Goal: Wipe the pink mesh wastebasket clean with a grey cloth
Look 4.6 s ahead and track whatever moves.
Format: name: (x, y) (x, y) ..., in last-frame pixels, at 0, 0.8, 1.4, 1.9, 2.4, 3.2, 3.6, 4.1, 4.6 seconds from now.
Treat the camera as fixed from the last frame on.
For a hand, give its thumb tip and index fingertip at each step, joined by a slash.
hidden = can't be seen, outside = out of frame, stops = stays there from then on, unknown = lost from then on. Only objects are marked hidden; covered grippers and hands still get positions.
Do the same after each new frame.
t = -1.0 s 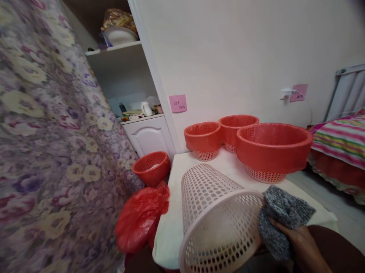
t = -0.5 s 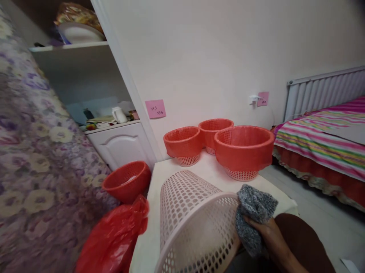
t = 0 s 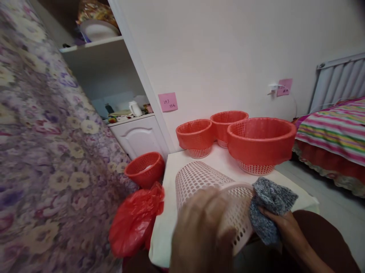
pink mesh wastebasket: (200, 207) (189, 203) (202, 213) (186, 193) (198, 207) (201, 205) (204, 205) (190, 191) (203, 205)
grey cloth: (247, 206) (208, 205) (248, 188) (205, 208) (248, 199) (247, 193) (252, 196) (217, 204) (251, 200)

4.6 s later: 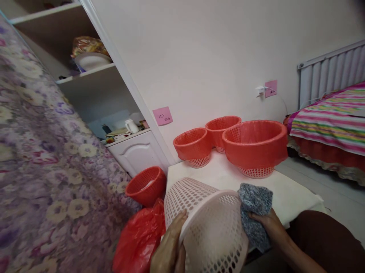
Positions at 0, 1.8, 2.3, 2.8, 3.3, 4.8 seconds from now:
pink mesh wastebasket: (205, 222) (202, 221) (204, 219) (205, 217) (207, 209) hidden
grey cloth: (255, 209) (244, 205) (254, 213) (263, 220) (207, 206) (198, 233)
left hand: (182, 244)/(187, 219) (189, 247)/(195, 221) unknown
right hand: (249, 212)/(246, 203) (238, 215)/(233, 202) unknown

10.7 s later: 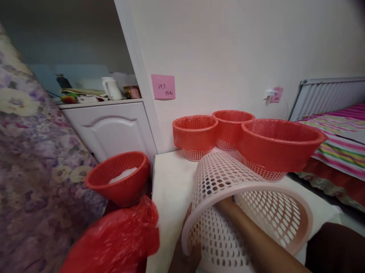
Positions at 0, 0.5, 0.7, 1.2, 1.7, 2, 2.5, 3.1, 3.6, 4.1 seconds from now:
pink mesh wastebasket: hidden (238, 207) (239, 209) (247, 208) (242, 207) (233, 209) (234, 206) stops
grey cloth: (233, 199) (220, 268) (223, 232) (241, 198) (225, 264) (220, 197) (230, 196) (219, 239) (234, 196) (214, 267)
right hand: (212, 182)/(210, 178) outside/(215, 262) (233, 235)/(219, 224) (216, 183)/(214, 180) outside/(220, 254) (229, 201)/(218, 185) (208, 189)/(207, 178) (227, 243)/(213, 225) (211, 188)/(208, 180) outside/(208, 256)

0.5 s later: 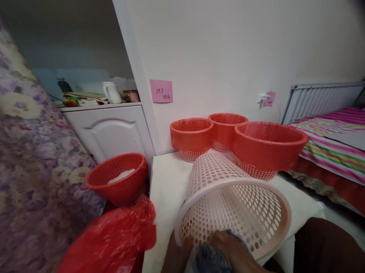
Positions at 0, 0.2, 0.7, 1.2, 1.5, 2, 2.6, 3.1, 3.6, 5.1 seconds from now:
pink mesh wastebasket: (229, 203) (230, 204) (238, 203) (233, 203) (224, 205) (227, 203) (226, 204) (230, 204) (227, 203) (226, 201)
grey cloth: (211, 258) (215, 225) (233, 195) (216, 254) (213, 194) (223, 194) (211, 232) (227, 194) (206, 257) (215, 245)
left hand: (190, 230)/(186, 219) (189, 228)/(188, 218) (203, 236)/(199, 221) (197, 229)/(192, 220) (183, 223)/(180, 215) (188, 230)/(183, 222) (187, 222)/(181, 212) (191, 228)/(186, 220) (191, 223)/(187, 216) (187, 223)/(184, 215)
right hand: (220, 267)/(207, 253) (224, 228)/(212, 218) (210, 181)/(208, 179) (228, 264)/(212, 245) (221, 198)/(212, 183) (203, 187)/(202, 177) (219, 236)/(206, 220) (206, 187)/(203, 179) outside/(201, 248) (218, 240)/(210, 237)

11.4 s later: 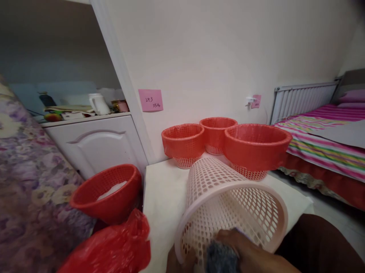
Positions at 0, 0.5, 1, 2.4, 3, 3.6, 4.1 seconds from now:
grey cloth: (221, 257) (226, 201) (212, 249) (221, 271) (222, 269) (224, 268) hidden
right hand: (227, 263)/(217, 257) (200, 187)/(202, 180) (224, 262)/(207, 238) outside/(214, 270) (199, 189)/(201, 182) outside/(218, 266) (206, 187)/(203, 181)

